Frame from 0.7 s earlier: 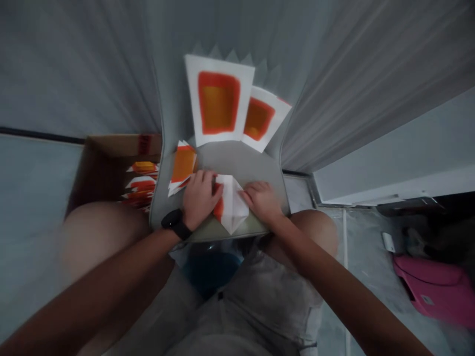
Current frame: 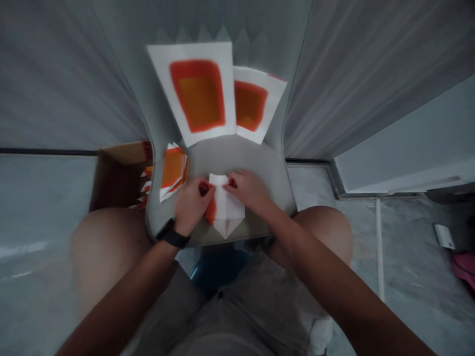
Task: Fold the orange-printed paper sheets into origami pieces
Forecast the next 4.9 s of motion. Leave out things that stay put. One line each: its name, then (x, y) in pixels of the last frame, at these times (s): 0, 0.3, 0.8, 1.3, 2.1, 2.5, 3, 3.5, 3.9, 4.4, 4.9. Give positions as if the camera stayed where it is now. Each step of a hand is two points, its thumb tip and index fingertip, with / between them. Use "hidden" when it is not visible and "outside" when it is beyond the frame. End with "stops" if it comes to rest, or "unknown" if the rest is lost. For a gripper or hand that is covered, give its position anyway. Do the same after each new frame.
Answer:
partly folded white and orange paper: (225, 206) (225, 207) (220, 207) (223, 209) (214, 213) (216, 213) (217, 209) (219, 211) (219, 212) (221, 210) (223, 210)
left hand: (213, 186)/(209, 187) (214, 189)/(221, 182) (210, 184)/(214, 181) (212, 190)/(220, 186) (214, 189)/(219, 184) (221, 187)/(221, 191) (215, 185)/(216, 183) (219, 187)/(218, 190) stops
right hand: (225, 184)/(230, 186) (224, 185)/(229, 184) (224, 179)/(224, 178) (227, 177)/(218, 175) (226, 193)/(221, 193) (226, 194)/(223, 193) (217, 178)/(222, 185) (214, 178)/(223, 187) (213, 176)/(222, 186) stops

